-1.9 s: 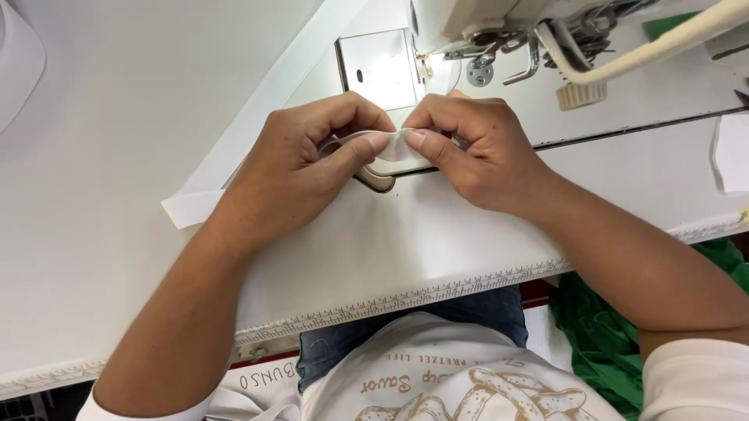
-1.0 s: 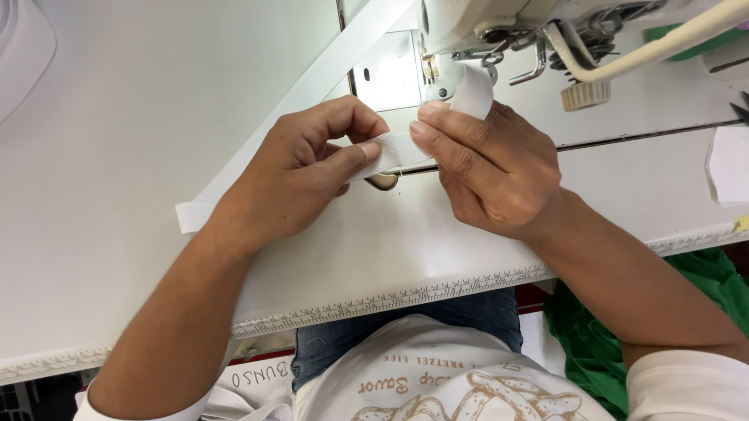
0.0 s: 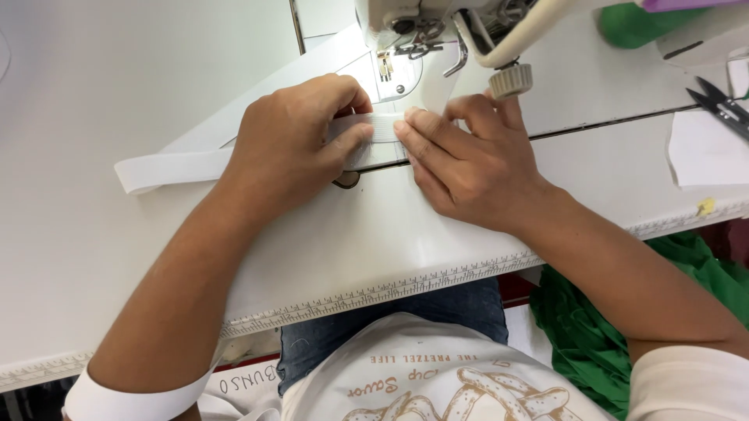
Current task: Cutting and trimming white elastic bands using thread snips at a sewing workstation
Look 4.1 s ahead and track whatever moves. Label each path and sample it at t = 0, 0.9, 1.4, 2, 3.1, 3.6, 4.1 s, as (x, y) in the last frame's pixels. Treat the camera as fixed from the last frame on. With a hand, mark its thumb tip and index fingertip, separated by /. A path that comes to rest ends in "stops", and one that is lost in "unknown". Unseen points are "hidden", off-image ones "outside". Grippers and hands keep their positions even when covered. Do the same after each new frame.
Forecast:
white elastic band: (384, 127) (379, 137) (398, 133) (398, 138) (385, 160) (386, 150) (343, 104)
left hand: (358, 133)/(356, 123) (349, 121)/(342, 126) (368, 122)/(347, 158) (366, 118)/(351, 159) (377, 160)/(376, 176) (375, 152)/(374, 168) (362, 119)/(354, 132)
right hand: (411, 146)/(398, 124) (410, 137)/(407, 115) (445, 116)/(462, 144) (443, 130)/(469, 160) (407, 175)/(399, 177) (407, 163)/(405, 176) (370, 121)/(372, 130)

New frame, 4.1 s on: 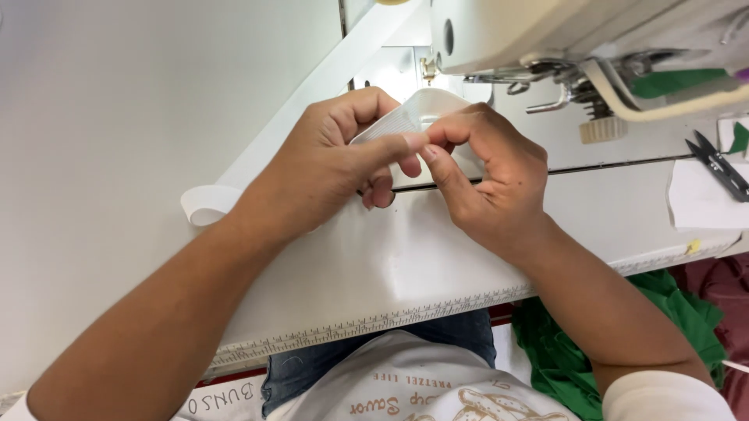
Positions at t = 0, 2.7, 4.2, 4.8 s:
white elastic band: (404, 119) (399, 106) (391, 107) (392, 107)
black thread snips: (719, 165) hidden (428, 136) (431, 137)
left hand: (426, 138)/(410, 149) (389, 118)/(387, 134) stops

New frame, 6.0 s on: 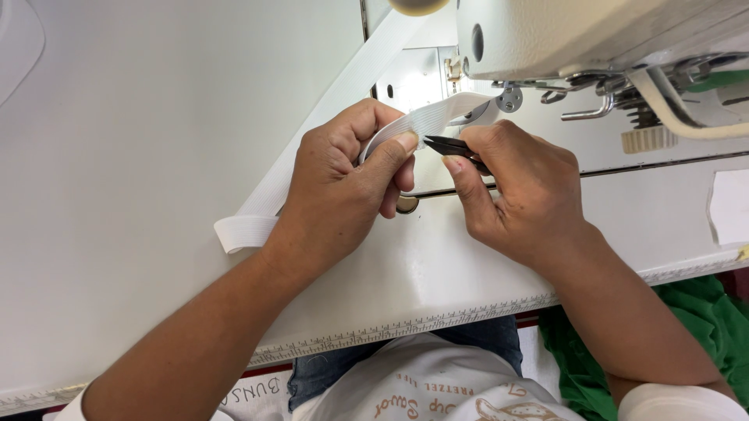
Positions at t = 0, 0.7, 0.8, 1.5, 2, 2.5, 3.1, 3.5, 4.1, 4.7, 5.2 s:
white elastic band: (419, 124) (420, 124) (421, 124) (423, 127) (420, 124) (421, 123) (420, 123) (419, 120) (416, 109) (415, 148) (417, 144)
black thread snips: (459, 147) (462, 148) (462, 148) (459, 149) (454, 151) (453, 152) (461, 146) (454, 150) (482, 164) (465, 152) (473, 141)
left hand: (411, 136)/(408, 162) (412, 139)/(410, 162) (412, 140)/(410, 161) (414, 144)/(414, 162) (409, 139)/(408, 160) (412, 140)/(408, 160) (411, 137)/(408, 157) (410, 137)/(414, 153) (411, 133)/(393, 155) (406, 126)/(407, 155) (397, 123)/(402, 153)
right hand: (461, 154)/(464, 153) (458, 157)/(459, 150) (459, 157)/(460, 149) (457, 157)/(462, 154) (451, 163)/(454, 156) (451, 162)/(455, 166) (459, 155)/(465, 170) (448, 161)/(451, 164) (457, 179)/(460, 160) (434, 157)/(435, 172) (429, 158)/(431, 165)

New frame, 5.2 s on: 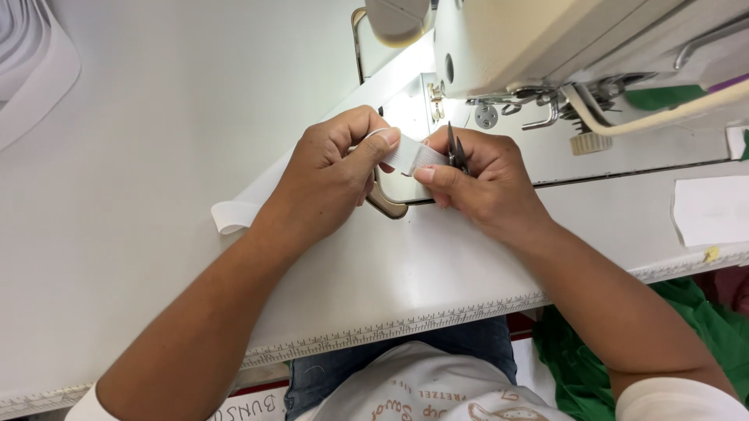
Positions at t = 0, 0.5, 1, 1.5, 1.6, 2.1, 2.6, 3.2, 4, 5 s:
white elastic band: (407, 156) (407, 150) (417, 156) (416, 159) (421, 157) (422, 168) (426, 156) (414, 160) (420, 154) (425, 161)
black thread snips: (456, 153) (461, 152) (460, 154) (463, 152) (464, 155) (466, 157) (478, 149) (467, 152) (475, 144) (484, 146)
left hand: (389, 137)/(394, 163) (420, 158)/(408, 166) (406, 154)/(404, 171) (405, 147)/(401, 172) (411, 151)/(407, 178) (409, 154)/(406, 177) (383, 134)/(382, 108) (399, 149)/(405, 142) (383, 152)/(411, 141) (413, 158)/(406, 172)
right hand: (418, 168)/(420, 175) (421, 167)/(428, 179) (421, 167)/(425, 180) (421, 165)/(432, 183) (413, 166)/(437, 188) (428, 177)/(432, 185) (430, 161)/(433, 183) (427, 162)/(430, 191) (433, 158)/(443, 187) (441, 148)/(439, 170)

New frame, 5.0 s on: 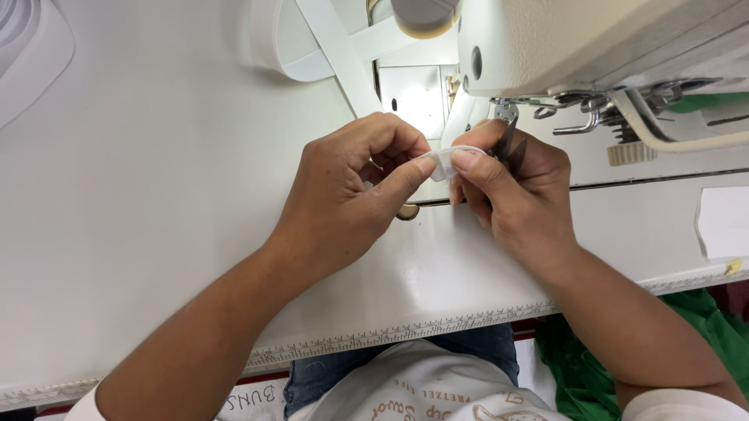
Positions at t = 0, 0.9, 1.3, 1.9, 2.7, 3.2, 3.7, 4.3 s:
white elastic band: (442, 164) (444, 181) (432, 177) (436, 186) (422, 192) (416, 147) (413, 133) (455, 211)
black thread snips: (507, 150) (482, 193) (509, 155) (506, 152) (493, 163) (482, 200) (497, 170) (502, 284)
left hand: (429, 161)/(421, 176) (418, 201)/(447, 147) (449, 188)/(423, 188) (426, 173)/(433, 188) (423, 164)/(412, 198) (400, 144)/(397, 160) (399, 152)/(400, 138) (425, 197)/(427, 213)
right hand: (459, 150)/(455, 174) (431, 186)/(434, 129) (448, 159)/(440, 171) (452, 159)/(446, 173) (440, 169)/(436, 182) (442, 180)/(444, 151) (456, 160)/(444, 161) (482, 211)/(476, 203)

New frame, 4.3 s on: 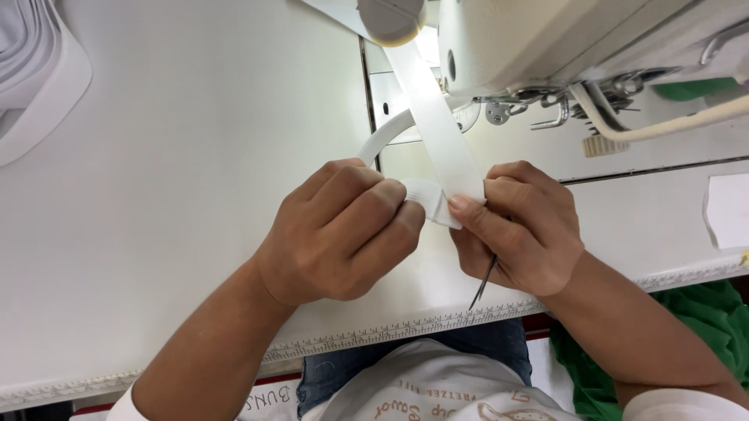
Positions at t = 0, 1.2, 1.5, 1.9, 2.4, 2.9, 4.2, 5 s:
white elastic band: (438, 205) (407, 194) (414, 180) (418, 176) (422, 185) (418, 185) (420, 178) (407, 192)
black thread snips: (488, 274) (481, 165) (481, 173) (488, 165) (476, 163) (483, 164) (484, 158) (447, 175)
left hand: (404, 191)/(409, 207) (410, 169)/(422, 157) (406, 182)/(421, 157) (411, 189)/(432, 151) (417, 191)/(436, 158) (400, 171)/(427, 155) (403, 163)/(414, 133) (401, 172)/(383, 116)
right hand: (468, 205)/(459, 197) (435, 164)/(441, 183) (433, 171)/(438, 186) (439, 164)/(445, 181) (428, 164)/(438, 184) (430, 169)/(432, 184) (432, 165)/(438, 183) (435, 181)/(434, 185)

